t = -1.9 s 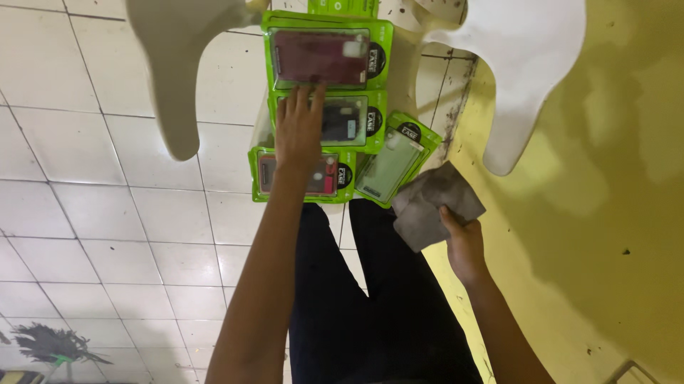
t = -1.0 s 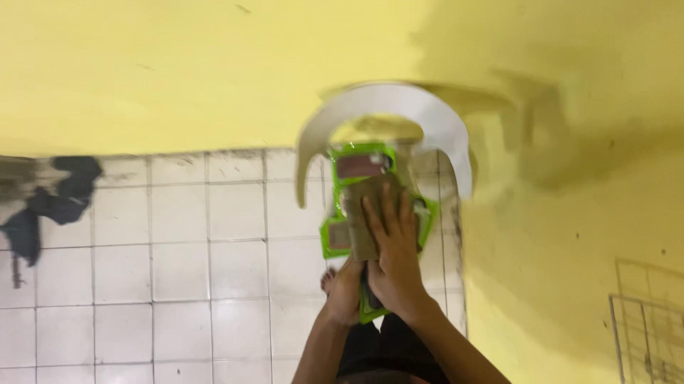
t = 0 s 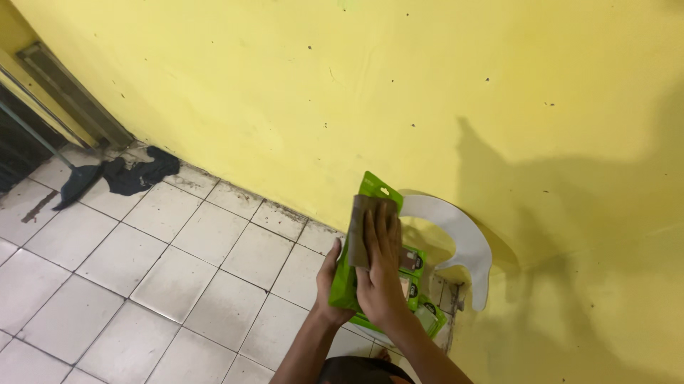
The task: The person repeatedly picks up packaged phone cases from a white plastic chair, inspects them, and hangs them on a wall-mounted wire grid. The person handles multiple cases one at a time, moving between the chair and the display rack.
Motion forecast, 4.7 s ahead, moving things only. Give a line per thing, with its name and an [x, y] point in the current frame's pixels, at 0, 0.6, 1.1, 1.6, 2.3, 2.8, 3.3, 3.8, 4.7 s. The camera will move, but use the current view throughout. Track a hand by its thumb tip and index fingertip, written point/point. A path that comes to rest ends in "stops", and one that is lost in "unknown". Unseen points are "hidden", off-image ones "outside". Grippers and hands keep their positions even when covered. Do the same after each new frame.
gray wiping cloth: [369, 226] [315, 191] [329, 219] [402, 270] [379, 244] [422, 256] stops
black phone case in green package with blue sticker: [358, 247] [325, 248] [315, 219] [358, 242] [356, 279] [335, 273] [236, 266] [125, 183] outside
left hand: [345, 247]/[371, 231] [307, 227]/[338, 216] [290, 203]/[319, 195] [352, 241]/[339, 235] [352, 272]/[346, 269] [329, 267]/[320, 258] [225, 254]/[224, 249] [131, 212]/[120, 200] outside
right hand: [363, 254]/[375, 215] [314, 206]/[304, 183] [327, 250]/[322, 221] [408, 256]/[408, 257] [387, 252]/[392, 239] [337, 257]/[335, 253] [258, 247]/[252, 249] [167, 196]/[163, 195] outside

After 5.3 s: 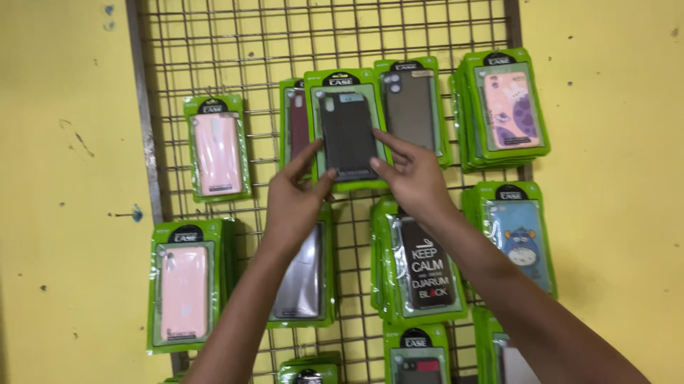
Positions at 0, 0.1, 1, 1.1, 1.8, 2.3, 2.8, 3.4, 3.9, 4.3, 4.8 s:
black phone case in green package with blue sticker: [346, 129] [337, 105] [334, 63] [338, 56] [369, 63] [369, 86] [391, 104] hidden hidden hidden hidden
left hand: [335, 174]/[318, 139] [323, 143]/[308, 113] [331, 96]/[323, 71] [338, 89]/[329, 64] [371, 87]/[361, 66] [372, 123]/[361, 98] [395, 236]/[384, 197] outside outside outside outside
right hand: [371, 160]/[372, 125] [360, 132]/[361, 104] [371, 80]/[374, 58] [378, 74]/[381, 51] [413, 82]/[409, 67] [413, 113]/[412, 90] [472, 210]/[473, 177] outside outside outside outside

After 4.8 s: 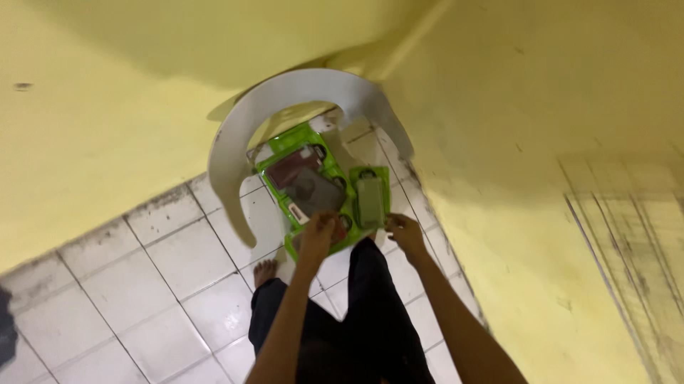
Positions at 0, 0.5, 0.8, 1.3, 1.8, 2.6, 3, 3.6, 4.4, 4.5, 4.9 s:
gray wiping cloth: [315, 191] [315, 191] [315, 191] [316, 164] [319, 207] [257, 343] [339, 286] [249, 273] [332, 293] [348, 271] [357, 214]
pale green phone case in green package: [370, 197] [364, 176] [378, 184] [332, 250] [331, 273] outside outside outside [243, 363] [266, 328] [305, 303]
left hand: [331, 221]/[334, 215] [351, 220]/[350, 215] [355, 213]/[345, 208] [327, 250]/[315, 245] [319, 285]/[323, 259] outside/[262, 366] outside outside outside/[163, 356] [244, 346]/[192, 332] [292, 307]/[288, 299]
right hand: [389, 219]/[388, 213] [365, 189]/[377, 178] [384, 194]/[386, 192] [323, 162]/[330, 145] [335, 232]/[334, 211] outside outside outside/[242, 374] outside/[304, 352] [335, 329]/[341, 314] [348, 215]/[348, 214]

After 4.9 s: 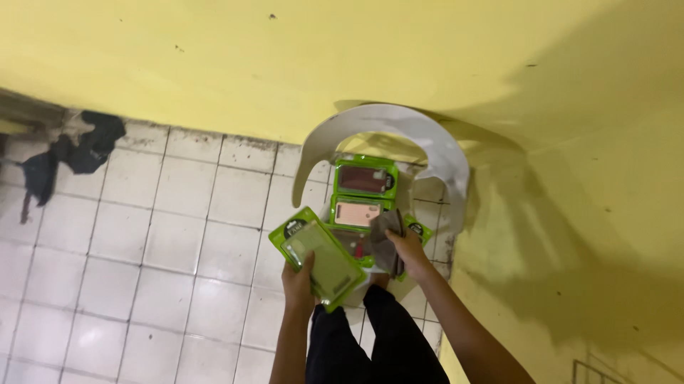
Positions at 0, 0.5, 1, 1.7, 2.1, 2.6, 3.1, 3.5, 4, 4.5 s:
gray wiping cloth: [386, 241] [353, 218] [393, 201] stops
pale green phone case in green package: [317, 259] [308, 276] [257, 305] [71, 339] outside outside outside outside outside outside
left hand: [311, 253]/[309, 248] [303, 274]/[303, 273] [243, 304]/[246, 295] [54, 355]/[67, 359] outside outside outside outside outside outside
right hand: [387, 229]/[386, 229] [359, 219]/[364, 204] [264, 282]/[274, 288] [86, 295]/[138, 297] outside outside outside outside outside outside

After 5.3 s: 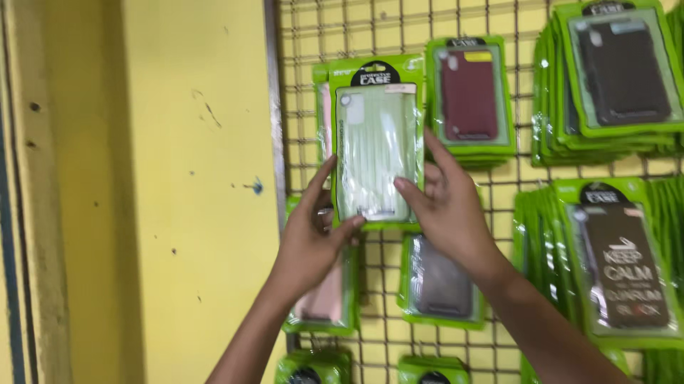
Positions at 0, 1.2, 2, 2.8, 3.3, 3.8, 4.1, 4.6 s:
pale green phone case in green package: [376, 144] [349, 63] [333, 88] hidden hidden hidden hidden hidden
left hand: [360, 220]/[330, 156] [348, 114]/[335, 74] outside unknown
right hand: [397, 185]/[417, 134] [366, 92]/[385, 51] outside unknown

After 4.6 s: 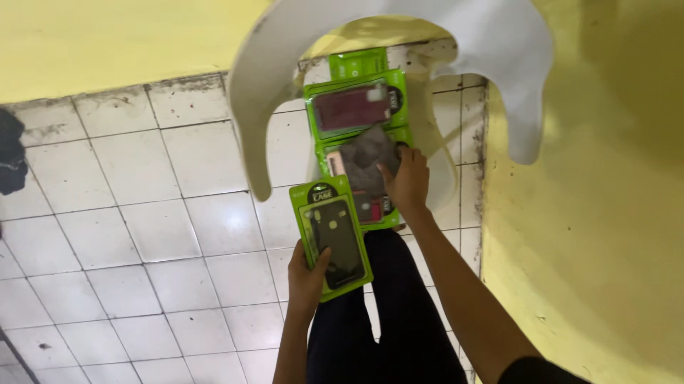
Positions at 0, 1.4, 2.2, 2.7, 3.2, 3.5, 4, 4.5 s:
gray wiping cloth: [367, 160] [256, 380] outside outside [353, 296] [338, 228] [298, 251] [298, 251]
black phone case with round cutout in green package: [331, 238] [79, 290] [158, 377] [81, 336] [259, 278] [294, 289] [261, 323] outside
left hand: [328, 248]/[322, 237] outside outside outside [220, 312]/[230, 289] [276, 300]/[278, 280] [229, 355]/[238, 333] outside
right hand: [380, 165]/[399, 147] outside/[230, 366] outside outside [379, 246]/[374, 233] [350, 197]/[354, 187] [317, 217]/[320, 196] outside

